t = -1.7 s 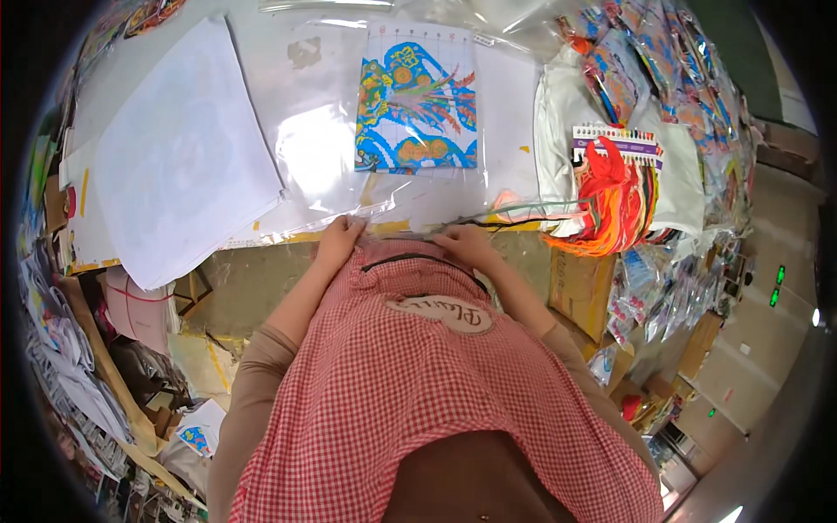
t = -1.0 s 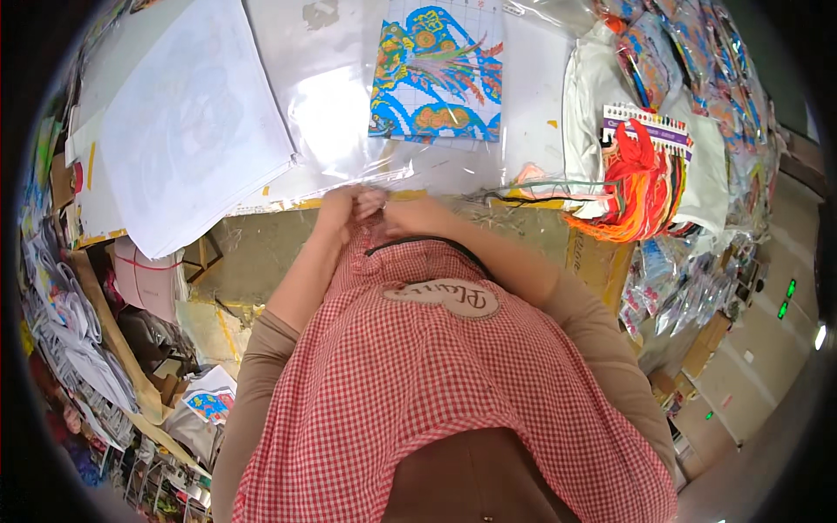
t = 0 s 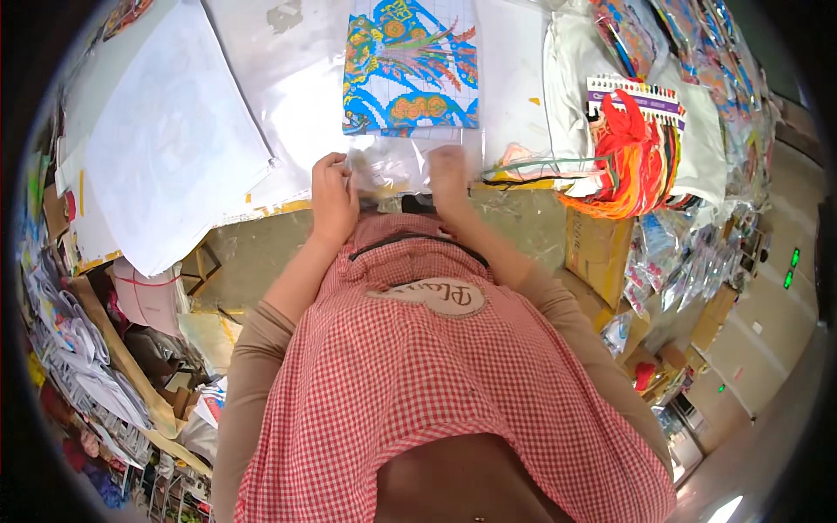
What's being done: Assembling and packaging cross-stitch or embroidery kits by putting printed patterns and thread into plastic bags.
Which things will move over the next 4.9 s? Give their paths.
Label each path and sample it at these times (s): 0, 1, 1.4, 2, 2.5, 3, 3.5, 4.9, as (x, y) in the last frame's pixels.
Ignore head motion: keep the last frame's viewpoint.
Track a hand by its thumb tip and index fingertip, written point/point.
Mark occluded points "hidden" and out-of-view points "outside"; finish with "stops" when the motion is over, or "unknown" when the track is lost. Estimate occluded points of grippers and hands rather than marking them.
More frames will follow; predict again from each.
blue pattern kit in clear plastic bag: (411, 72) (403, 70) (387, 76) (395, 78) (382, 136) (441, 181) (530, 273) (644, 409)
left hand: (353, 178)/(346, 172) (355, 189)/(345, 190) (326, 208)/(320, 197) (356, 193)/(364, 175) (300, 159)/(313, 176) (305, 85)/(329, 93) (399, 123)/(408, 118) (491, 238)/(489, 218)
right hand: (423, 159)/(424, 157) (437, 106)/(435, 106) (417, 198)/(420, 191) (468, 160)/(463, 150) (420, 132)/(432, 125) (462, 175)/(456, 147) (526, 237)/(522, 211) (620, 361)/(620, 359)

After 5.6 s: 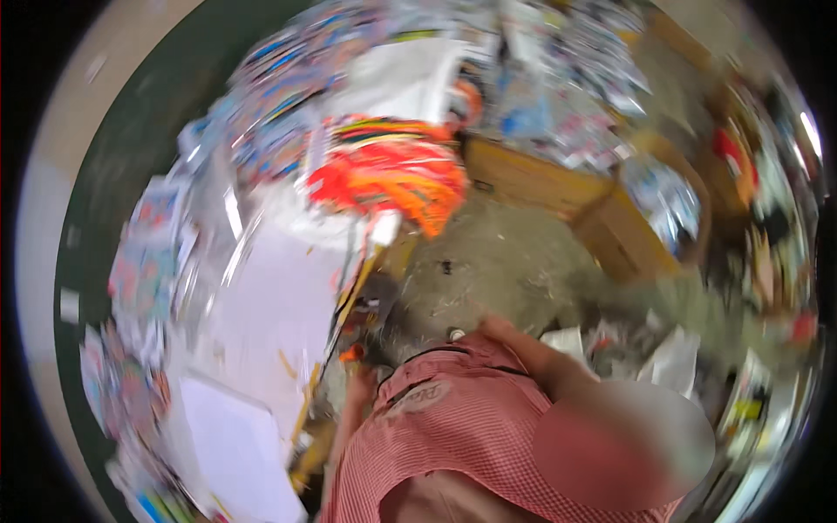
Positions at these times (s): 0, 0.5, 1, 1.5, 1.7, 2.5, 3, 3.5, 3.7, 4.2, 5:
large white sheet with blue printed pattern: (238, 451) (238, 451) (177, 471) (178, 465) (179, 458) (184, 443) (189, 436) (200, 430) (195, 430) (177, 402) (247, 399)
left hand: (378, 372)/(372, 364) (295, 406)/(282, 406) (277, 408)/(260, 409) (262, 413)/(262, 415) (277, 419)/(264, 422) (286, 421)/(262, 426) (282, 421)/(260, 422) (264, 425)/(261, 428) (245, 420)/(250, 423) (248, 375)/(257, 372) (297, 420)/(275, 409)
right hand: (478, 329)/(481, 327) (489, 316)/(490, 311) (398, 334)/(402, 328) (371, 345)/(376, 340) (371, 349)/(378, 343) (397, 352)/(404, 348) (398, 350)/(403, 347) (414, 321)/(421, 322) (430, 320)/(436, 319) (375, 322)/(376, 306) (331, 319)/(344, 317)

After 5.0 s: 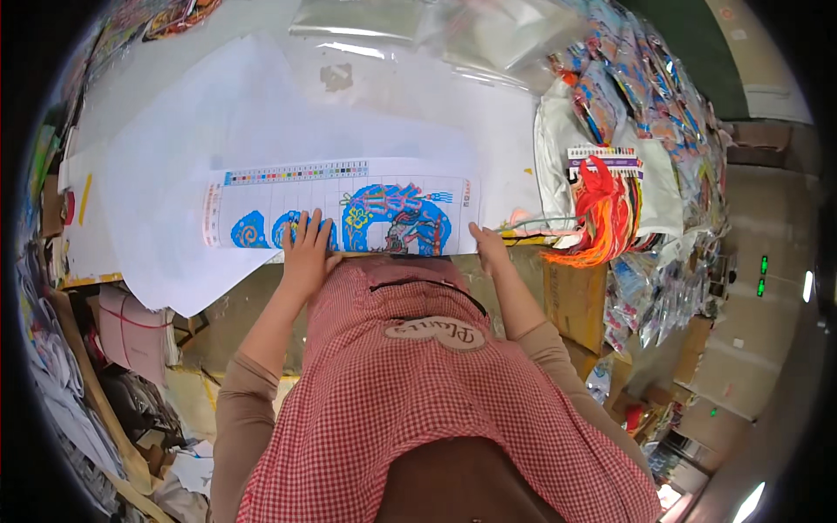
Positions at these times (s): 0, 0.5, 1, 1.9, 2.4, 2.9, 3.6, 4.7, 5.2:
large white sheet with blue printed pattern: (337, 190) (367, 171) (364, 177) (369, 178) (369, 178) (369, 174) (388, 144) stops
thread card with red and multicolored floss: (603, 199) (603, 199) (603, 199) (605, 187) (597, 191) (601, 238) (522, 168) (351, 142) (345, 140)
thread card with red and multicolored floss: hidden hidden hidden hidden hidden (620, 177) (620, 177) (589, 200) (572, 203)
left hand: (336, 259)/(329, 222) (354, 237)/(330, 203) (375, 250)/(365, 210) (399, 239)/(399, 198) (397, 241)/(398, 200) (405, 232)/(402, 189) (377, 233)/(385, 208) (295, 167)/(295, 167) (194, 271)/(180, 274)
right hand: (469, 224)/(469, 229) (516, 178)/(514, 169) (487, 196)/(487, 198) (565, 159)/(566, 144) (613, 167)/(614, 157) (621, 233)/(625, 220) (621, 140)/(622, 132) (545, 203)/(549, 199) (552, 204)/(555, 198)

